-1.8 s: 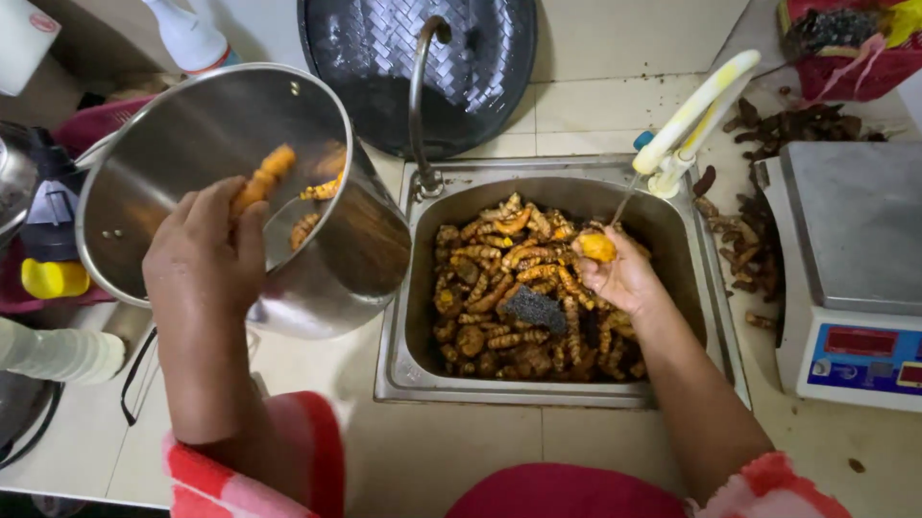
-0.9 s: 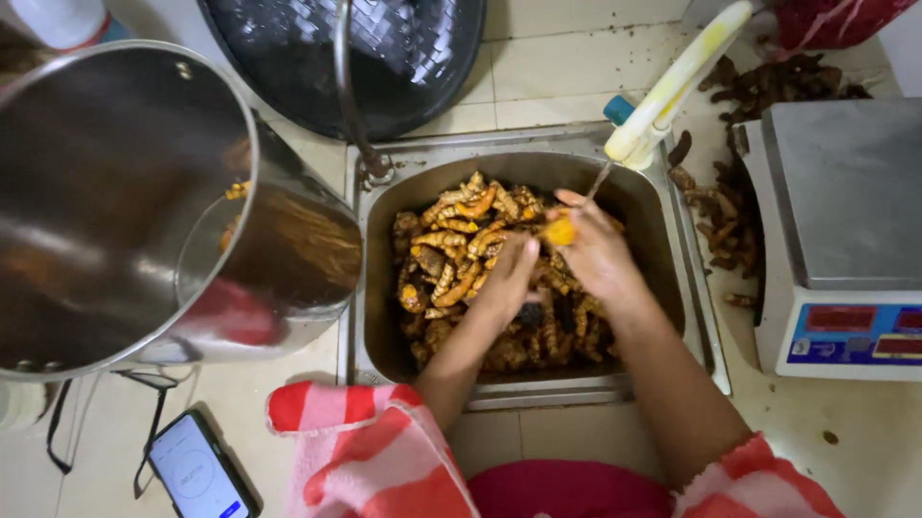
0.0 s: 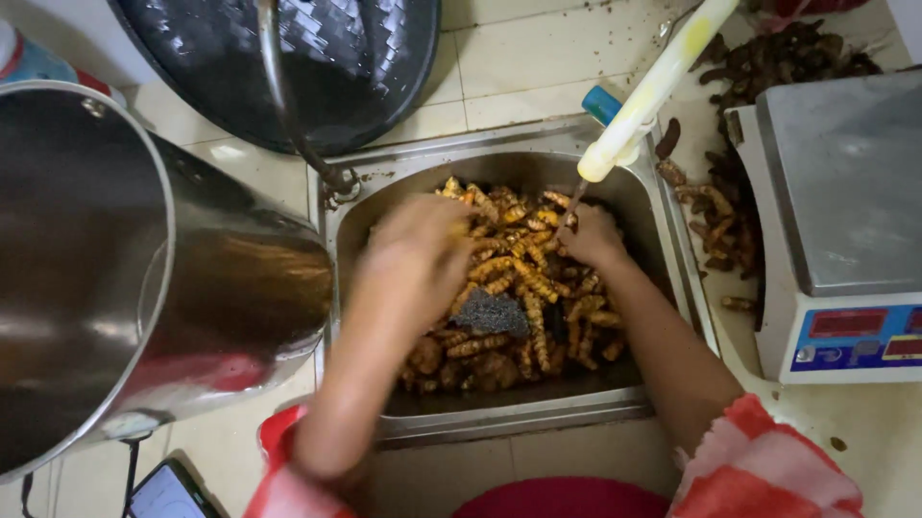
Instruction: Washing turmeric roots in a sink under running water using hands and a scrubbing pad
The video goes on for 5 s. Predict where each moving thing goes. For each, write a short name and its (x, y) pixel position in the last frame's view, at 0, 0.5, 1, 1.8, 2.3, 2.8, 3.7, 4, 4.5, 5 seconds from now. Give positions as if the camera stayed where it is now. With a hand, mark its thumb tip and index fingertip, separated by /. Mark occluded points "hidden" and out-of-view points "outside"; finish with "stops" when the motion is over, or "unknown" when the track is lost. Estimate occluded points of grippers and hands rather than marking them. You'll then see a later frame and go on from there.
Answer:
stubby turmeric chunk: (458, 230) (67, 324) hidden hidden hidden hidden hidden hidden hidden hidden
long turmeric root: hidden (549, 225) (563, 250) (560, 242) (557, 247) (590, 239) (569, 255) (572, 254) (568, 244) (562, 239)
steel wool scrubbing pad: (493, 312) (493, 312) (493, 312) (571, 277) (564, 277) (541, 274) (568, 252) (560, 249) (557, 278) (553, 252)
left hand: (464, 254)/(469, 213) (94, 315)/(96, 295) (432, 298)/(449, 277) (573, 279)/(556, 260) (561, 269)/(561, 266) (538, 275)/(537, 263) (567, 255)/(576, 240) (566, 248)/(571, 236) (570, 279)/(559, 265) (563, 250)/(553, 235)
right hand: (560, 231)/(571, 217) (538, 236)/(530, 214) (586, 221)/(542, 231) (564, 218)/(541, 200) (562, 221)/(543, 200) (597, 202)/(571, 182) (577, 208)/(547, 199) (584, 199)/(555, 191) (586, 203)/(562, 202) (574, 207)/(544, 190)

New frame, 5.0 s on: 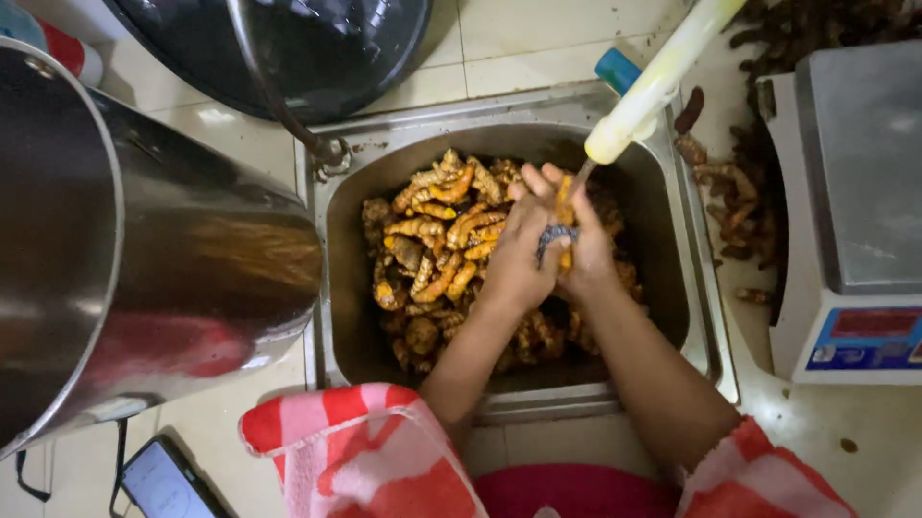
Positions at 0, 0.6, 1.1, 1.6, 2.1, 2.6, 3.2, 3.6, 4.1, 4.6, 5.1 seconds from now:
long turmeric root: (565, 223) (559, 237) (557, 221) (548, 212) (555, 229) (571, 226) (559, 237) (559, 234) (554, 222) (559, 253) (556, 267)
steel wool scrubbing pad: (553, 239) (538, 231) (527, 252) (563, 248) (551, 239) (522, 247) (546, 181) (547, 197) (532, 258) (547, 227) (550, 234)
left hand: (564, 237)/(555, 220) (548, 226)/(549, 219) (547, 254)/(537, 245) (567, 250)/(546, 232) (554, 234)/(552, 213) (540, 239)/(536, 232) (552, 194)/(549, 185) (554, 215)/(546, 204) (548, 246)/(537, 233) (555, 233)/(553, 219) (554, 232)/(557, 222)
right hand: (579, 189)/(548, 170) (575, 193)/(552, 174) (569, 191)/(563, 182) (555, 202)/(531, 176) (555, 203)/(537, 180) (581, 191)/(555, 168) (561, 203)/(552, 186) (564, 204)/(550, 185) (580, 200)/(537, 188) (555, 212)/(543, 204) (550, 214)/(538, 203)

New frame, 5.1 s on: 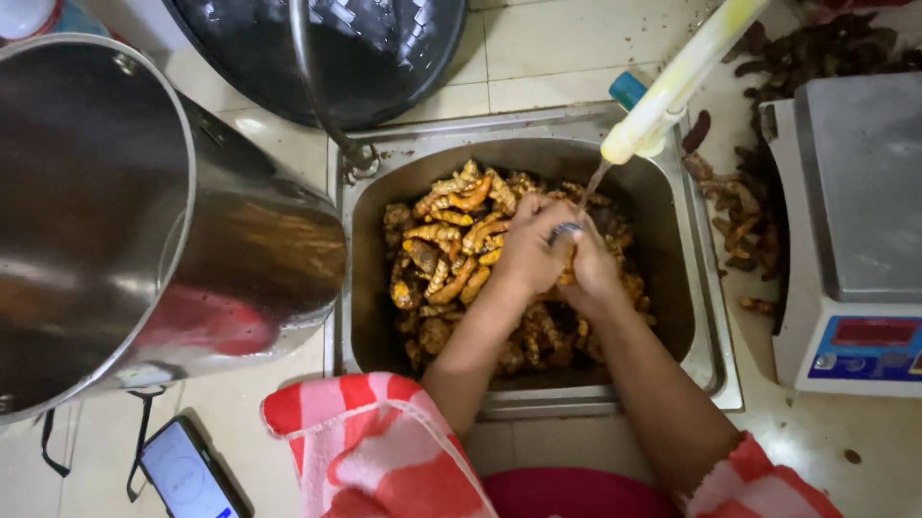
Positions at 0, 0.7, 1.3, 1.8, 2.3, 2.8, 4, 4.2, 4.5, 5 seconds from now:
long turmeric root: (568, 265) (552, 248) (576, 229) (587, 244) (589, 230) (580, 232) (559, 204) (570, 177) (569, 200) (295, 290)
steel wool scrubbing pad: (563, 232) (527, 231) (567, 196) (556, 224) (557, 218) (544, 191) (520, 251) (508, 263) stops
left hand: (567, 230)/(571, 219) (538, 188)/(538, 186) (578, 156)/(586, 156) (589, 170)/(600, 145) (593, 178)/(571, 150) (570, 181)/(537, 158) (537, 211)/(522, 188) (571, 187)/(559, 158) (578, 217)/(559, 199) (305, 334)/(286, 290)
right hand: (564, 213)/(552, 204) (566, 220)/(554, 224) (573, 251)/(581, 237) (611, 248)/(583, 260) (600, 244)/(591, 241) (577, 248)/(583, 224) (583, 224)/(579, 198) (595, 204)/(596, 176) (612, 204)/(595, 193) (548, 290)/(546, 275)

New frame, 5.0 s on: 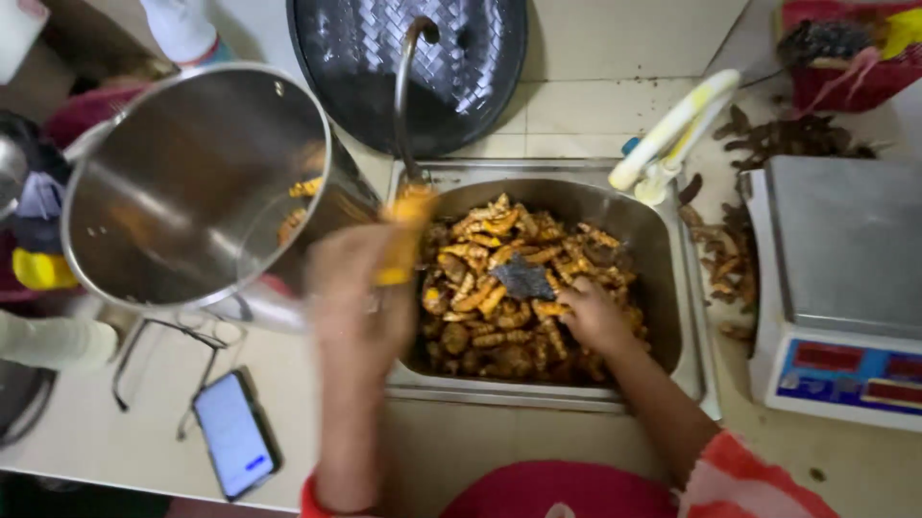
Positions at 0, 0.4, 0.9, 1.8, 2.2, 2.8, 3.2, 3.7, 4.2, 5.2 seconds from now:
small turmeric root: (550, 308) (576, 257) (579, 244) (567, 228) (589, 244) stops
steel wool scrubbing pad: (523, 278) (523, 278) (543, 268) (570, 243) (571, 229) (573, 227) (561, 238) (552, 261) (556, 243) (562, 233)
left hand: (399, 271)/(405, 229) (355, 219)/(339, 186) (541, 253)/(535, 249) (585, 246)/(549, 216) (586, 232)/(580, 210) (590, 231)/(583, 209) (582, 230)/(581, 219) (570, 266)/(558, 240) (571, 234)/(561, 226) (575, 208)/(567, 212)
right hand: (560, 315)/(560, 302) (584, 251)/(577, 246) (584, 263)/(588, 247) (580, 257)/(590, 248) (581, 254)/(593, 246) (584, 251)/(593, 243) (591, 257)/(590, 243) (587, 233)/(590, 224) (586, 260)/(593, 246) (601, 244)/(592, 254)

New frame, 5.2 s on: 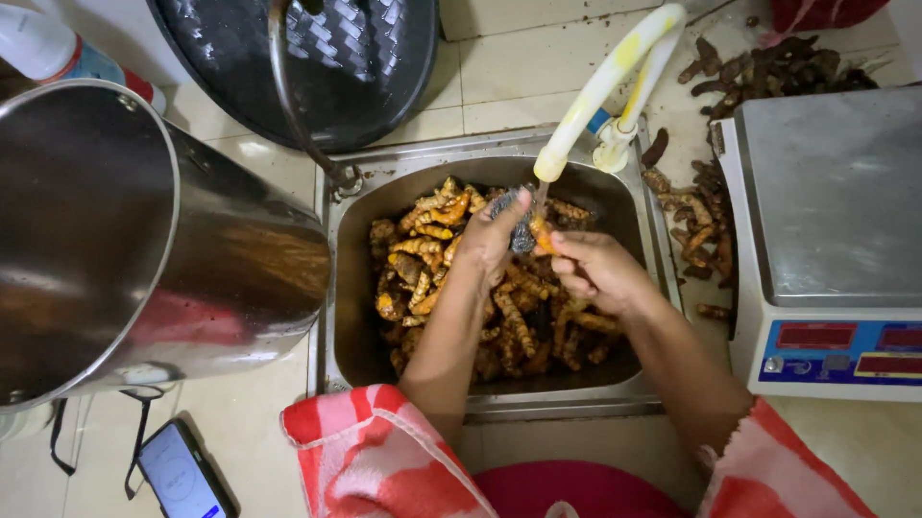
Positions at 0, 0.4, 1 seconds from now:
small turmeric root: (542, 235) (545, 248) (540, 257)
left hand: (522, 193)/(518, 195) (545, 230)/(522, 180) (528, 200)/(527, 212)
right hand: (554, 233)/(547, 243) (548, 234)/(544, 246) (549, 254)/(544, 272)

